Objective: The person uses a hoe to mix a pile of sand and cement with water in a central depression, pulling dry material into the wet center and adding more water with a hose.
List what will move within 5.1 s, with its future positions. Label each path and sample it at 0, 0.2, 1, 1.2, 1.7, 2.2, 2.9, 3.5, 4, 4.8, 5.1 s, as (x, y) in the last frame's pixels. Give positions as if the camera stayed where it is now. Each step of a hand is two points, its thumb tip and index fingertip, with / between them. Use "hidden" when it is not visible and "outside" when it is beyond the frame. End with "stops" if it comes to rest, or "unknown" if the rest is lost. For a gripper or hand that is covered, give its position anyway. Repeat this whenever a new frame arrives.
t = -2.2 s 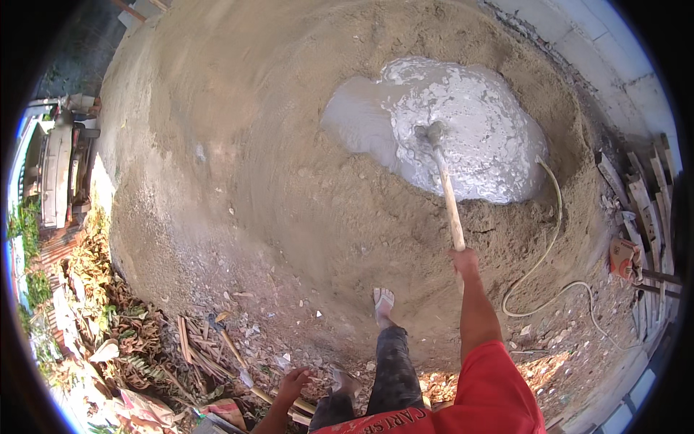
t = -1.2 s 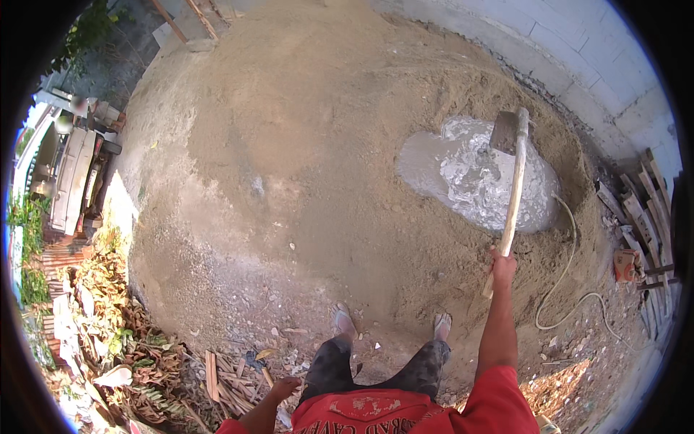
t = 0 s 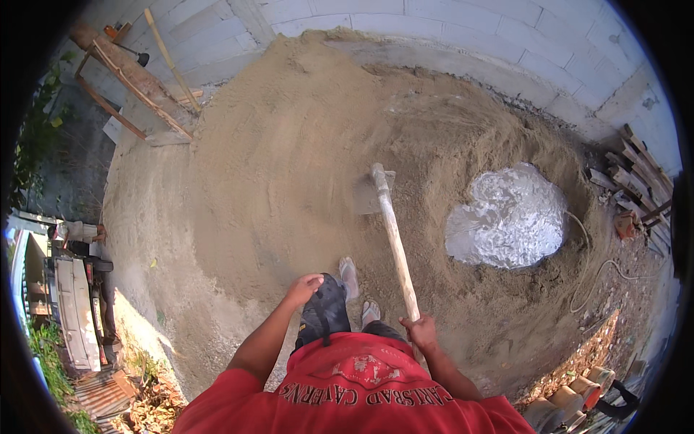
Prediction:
wooden-handled hoe: (393, 233) (372, 188) (387, 114) (389, 125) (395, 147) (380, 132) (386, 177) (375, 170) (373, 199) (375, 199) (373, 226)
left hand: (323, 280)/(323, 279) (360, 229)/(362, 232) (388, 122)/(384, 122) (389, 137)/(385, 137) (403, 161)/(400, 161) (383, 149)/(374, 149) (396, 186)/(394, 188) (383, 182)/(377, 184) (381, 211)/(379, 213) (385, 211)/(376, 213) (378, 237)/(374, 237)
right hand: (402, 321)/(409, 324) (385, 272)/(392, 273) (370, 126)/(368, 130) (372, 141)/(372, 146) (388, 176)/(392, 184) (361, 156)/(363, 159) (387, 211)/(390, 215) (359, 223)/(363, 225) (371, 231)/(372, 236) (373, 248)/(375, 249) (370, 265)/(372, 269)

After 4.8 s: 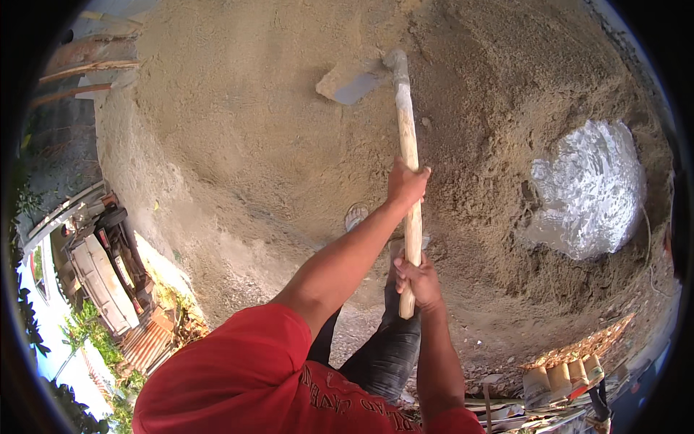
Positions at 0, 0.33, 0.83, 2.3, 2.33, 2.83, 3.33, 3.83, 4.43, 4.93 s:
wooden-handled hoe: (409, 146) (404, 173) (440, 245) (458, 304) (454, 296) (387, 201) (427, 284) (421, 294) (430, 297) (432, 349)
left hand: (427, 169)/(410, 166) (410, 189)/(404, 187) (464, 276)/(459, 280) (471, 346)/(465, 342) (466, 326)/(460, 320) (397, 210)/(393, 210) (446, 288)/(442, 291) (444, 317)/(436, 316) (453, 297)/(452, 299) (456, 364)/(451, 365)
right hand: (398, 261)/(402, 258) (394, 253)/(396, 258) (442, 366)/(454, 365) (440, 402)/(450, 396) (432, 385)/(440, 381) (372, 263)/(373, 265) (439, 344)/(445, 341) (436, 374)/(441, 366) (461, 348)/(470, 340) (446, 417)/(455, 407)

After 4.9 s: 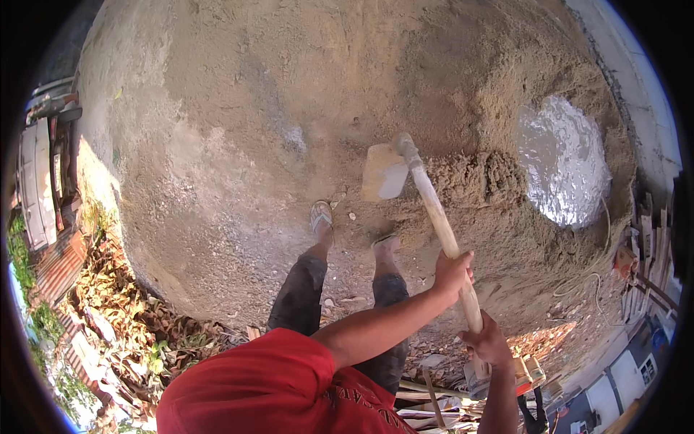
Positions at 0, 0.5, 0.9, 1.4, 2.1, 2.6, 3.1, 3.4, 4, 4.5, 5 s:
wooden-handled hoe: (440, 222) (388, 214) (503, 249) (268, 147) (305, 119) (303, 113) outside outside outside outside hidden
left hand: (468, 249)/(460, 253) (404, 217)/(400, 220) (520, 251)/(513, 259) (301, 148)/(292, 149) (292, 146)/(285, 138) (267, 155)/(267, 153) (285, 28)/(289, 38) outside outside outside unknown
right hand: (461, 331)/(467, 319) (419, 266)/(422, 261) (540, 321)/(543, 309) (407, 317)/(414, 306) (327, 328)/(331, 327) (504, 286)/(499, 286) (431, 189)/(432, 190) (528, 153)/(521, 158) (519, 2)/(519, 15) (476, 33)/(466, 41) unknown

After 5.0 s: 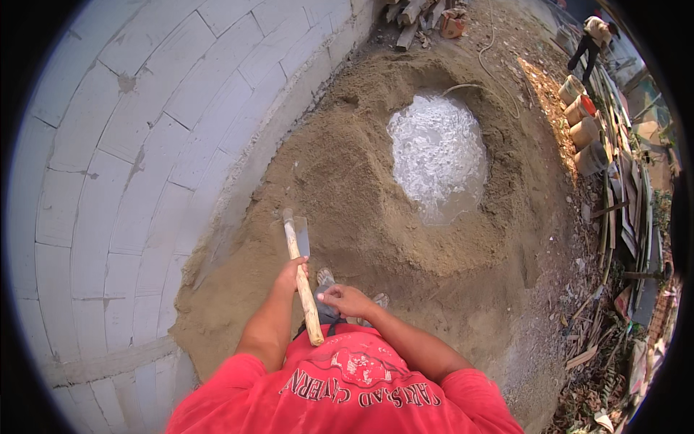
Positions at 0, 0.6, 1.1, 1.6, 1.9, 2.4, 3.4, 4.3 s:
wooden-handled hoe: (299, 268) (297, 260) (297, 235) (336, 234) (365, 241) (330, 285) (316, 266) (359, 244)
left hand: (308, 256)/(305, 261) (311, 261)/(311, 267) (308, 238)/(307, 240) (357, 237)/(356, 239) (389, 249)/(391, 257) (308, 226)/(301, 222) (352, 258)/(338, 245) (372, 242)/(372, 245)
right hand: (323, 296)/(330, 297) (320, 299)/(323, 297) (315, 265)/(317, 266) (373, 266)/(380, 265) (413, 302)/(416, 297) (367, 319)/(372, 315) (345, 305)/(352, 300) (397, 276)/(400, 275)

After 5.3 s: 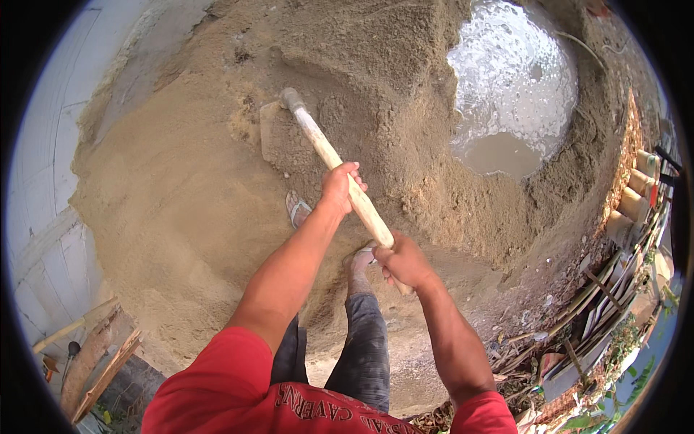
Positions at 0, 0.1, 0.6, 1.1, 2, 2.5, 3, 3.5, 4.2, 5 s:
wooden-handled hoe: (334, 165) (353, 171) (322, 194) (336, 195) (313, 233) (436, 284) (430, 360) (281, 422) (355, 328) (476, 396)
left hand: (358, 164)/(354, 169) (385, 179)/(381, 184) (362, 226)/(355, 229) (357, 192)/(356, 196) (332, 220)/(330, 225) (466, 279)/(465, 284) (443, 338)/(435, 344) (266, 413)/(267, 416) (336, 312)/(345, 310) (499, 383)/(491, 389)
right hand: (378, 254)/(379, 247) (405, 283)/(406, 274) (377, 337)/(378, 318) (379, 262)/(382, 262) (348, 294)/(348, 288) (500, 358)/(502, 345) (474, 404)/(465, 387) (486, 339)/(490, 332) (467, 386)/(468, 381) (478, 372)/(475, 364)

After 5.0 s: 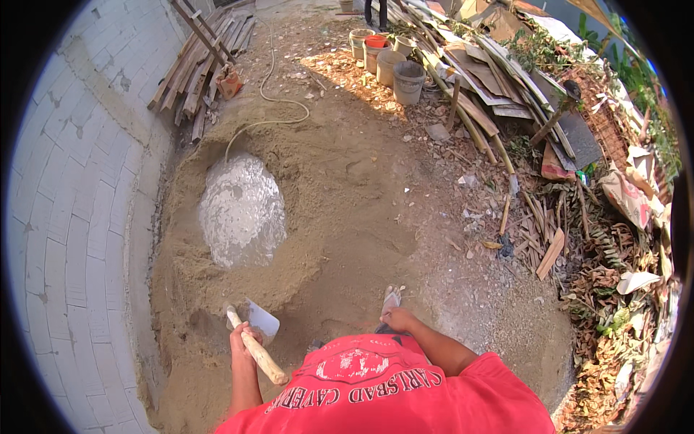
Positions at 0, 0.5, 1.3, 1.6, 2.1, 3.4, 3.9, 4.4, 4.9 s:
wooden-handled hoe: (249, 339) (373, 260) (348, 231) (308, 238) (394, 264) (365, 309) (268, 283) (336, 347) (448, 366)
left hand: (245, 322)/(242, 328) (362, 320)/(356, 324) (326, 261)/(324, 263) (268, 294)/(265, 291) (375, 303)/(374, 303) (331, 333)/(331, 332) (217, 306)/(220, 302) (297, 371)/(298, 379) (218, 331)/(219, 337)
right hand: (380, 320)/(383, 318) (362, 266)/(362, 269) (344, 235)/(344, 237) (292, 244)/(298, 252) (388, 269)/(389, 272) (361, 309)/(361, 312) (267, 280)/(266, 283) (349, 333)/(348, 337) (443, 356)/(443, 358)

